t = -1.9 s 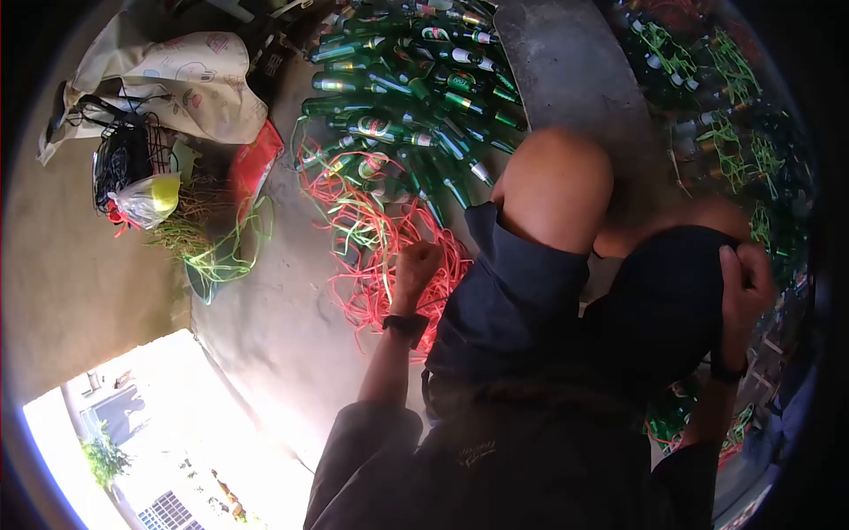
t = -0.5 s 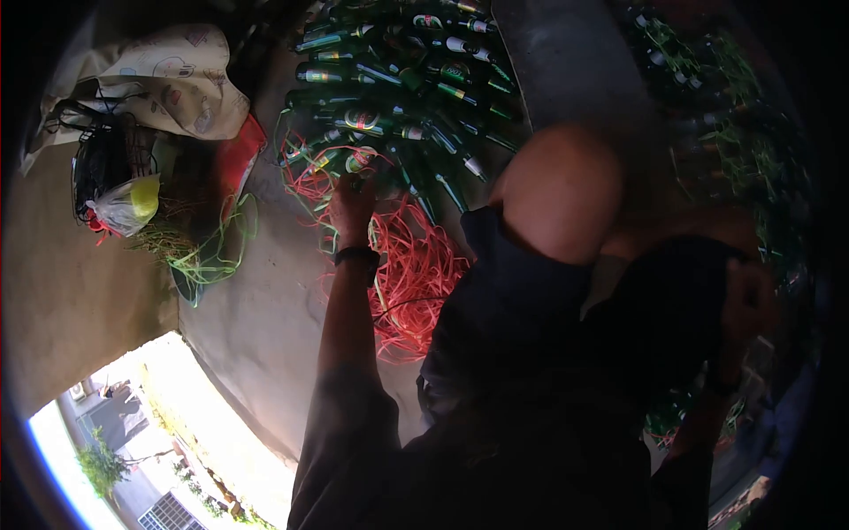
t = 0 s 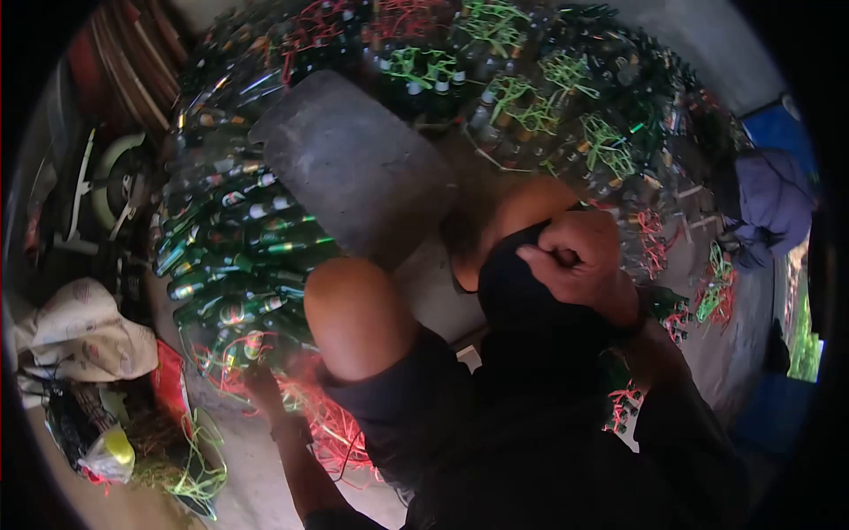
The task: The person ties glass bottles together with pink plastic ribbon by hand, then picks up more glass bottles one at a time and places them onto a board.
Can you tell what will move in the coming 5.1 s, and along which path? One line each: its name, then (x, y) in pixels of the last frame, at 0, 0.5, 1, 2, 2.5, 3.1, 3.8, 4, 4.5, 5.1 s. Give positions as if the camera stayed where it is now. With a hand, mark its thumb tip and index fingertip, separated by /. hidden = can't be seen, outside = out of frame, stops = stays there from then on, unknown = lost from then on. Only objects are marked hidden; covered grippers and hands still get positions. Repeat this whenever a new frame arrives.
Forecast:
left hand: (263, 363)/(257, 365) (255, 363)/(251, 364) (267, 366)/(252, 370) (262, 364)/(249, 369) (262, 364)/(247, 368) (261, 363)/(241, 368) (262, 364)/(238, 367) (261, 363)/(238, 368) (262, 363)/(238, 367) (262, 363)/(249, 368)
right hand: (525, 248)/(552, 253) (539, 304)/(565, 301) (543, 310)/(570, 311) (538, 302)/(565, 306) (536, 299)/(564, 300) unknown

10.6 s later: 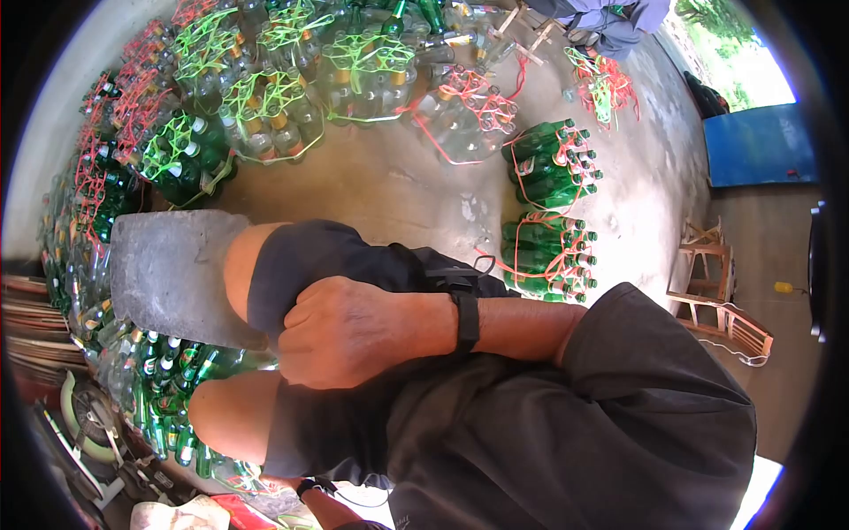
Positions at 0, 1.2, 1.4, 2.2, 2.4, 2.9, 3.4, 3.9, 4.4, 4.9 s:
left hand: (275, 438)/(273, 439) (278, 442)/(273, 446) (280, 445)/(274, 449) (278, 453)/(273, 461) (282, 456)/(276, 464) (282, 462)/(276, 471) (272, 465)/(271, 467) (262, 468)/(264, 452) (267, 461)/(270, 455) (272, 454)/(268, 453)
right hand: (304, 374)/(319, 359) (306, 400)/(316, 383) (304, 398)/(319, 379) (303, 382)/(318, 365) (293, 383)/(324, 363) (306, 378)/(321, 359) (303, 376)/(316, 360) (302, 371)/(314, 359) stops

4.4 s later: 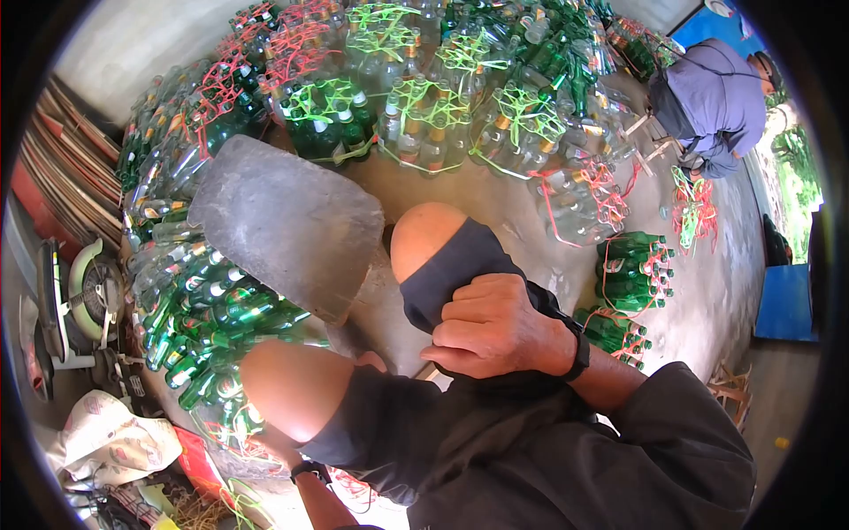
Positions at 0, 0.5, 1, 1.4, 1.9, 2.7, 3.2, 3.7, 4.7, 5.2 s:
green glass bottle with white label: (249, 419) (254, 412) (256, 411) (255, 411) (254, 411) (252, 413) (228, 423) (180, 373) (277, 198) (267, 206)
left hand: (260, 427)/(265, 422) (271, 423)/(267, 420) (256, 429)/(258, 427) (256, 426)/(253, 427) (265, 427)/(264, 430) (270, 433)/(265, 436) (237, 450)/(242, 459) (119, 407)/(125, 415) (247, 176)/(229, 189) (243, 181)/(228, 198)
right hand: (433, 350)/(459, 343) (430, 351)/(455, 342) (431, 348)/(457, 342) (435, 346)/(459, 339) (435, 344)/(459, 337) (444, 338)/(478, 332) (449, 337)/(481, 330) (449, 339)/(481, 331) (448, 334)/(474, 323) (444, 336)/(463, 325)

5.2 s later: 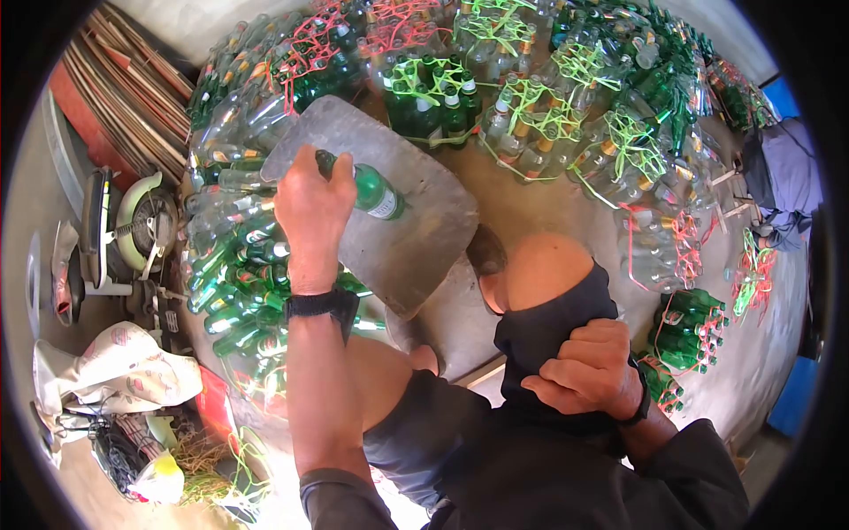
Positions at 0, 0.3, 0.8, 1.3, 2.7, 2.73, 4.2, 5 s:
green glass bottle with white label: (367, 189) (346, 189) (341, 193) (339, 193) (297, 176) stops
left hand: (344, 156)/(322, 171) (321, 158)/(297, 158) (317, 163)/(292, 162) (318, 164)/(294, 174) (272, 146)/(254, 160) (271, 147)/(255, 158) (300, 362)/(303, 360) (296, 316)/(307, 318)
right hand: (532, 377)/(555, 373) (528, 375)/(551, 371) (530, 375)/(551, 375) (527, 375)/(552, 376) (528, 383)/(547, 379) (528, 384)/(546, 379) (547, 352)/(556, 347) (540, 351)/(551, 350)

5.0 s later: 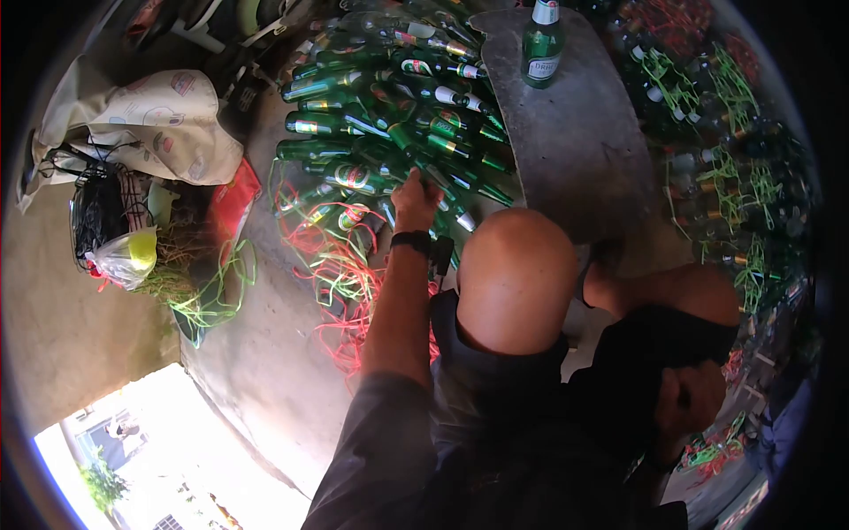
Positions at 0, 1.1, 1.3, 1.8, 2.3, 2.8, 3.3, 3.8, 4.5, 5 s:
plain green glass bottle: (405, 148) (352, 171) (369, 158) (537, 124) (596, 59) (579, 52) (577, 53) (585, 49) stops
left hand: (412, 165)/(421, 175) (346, 224)/(356, 234) (334, 236)/(342, 244) (532, 94)/(517, 105) (628, 15)/(595, 12) (607, 11)/(577, 4) (603, 11)/(576, 1) (629, 13)/outside (404, 156)/(401, 165) (403, 139)/(410, 148)
right hand: (672, 370)/(680, 375) (669, 373)/(681, 381) (662, 377)/(677, 383) (664, 377)/(681, 393) (664, 385)/(683, 397) (662, 390)/(684, 394) (664, 390)/(683, 395) (669, 389)/(681, 392) (670, 382)/(676, 389) (678, 376)/(680, 389)

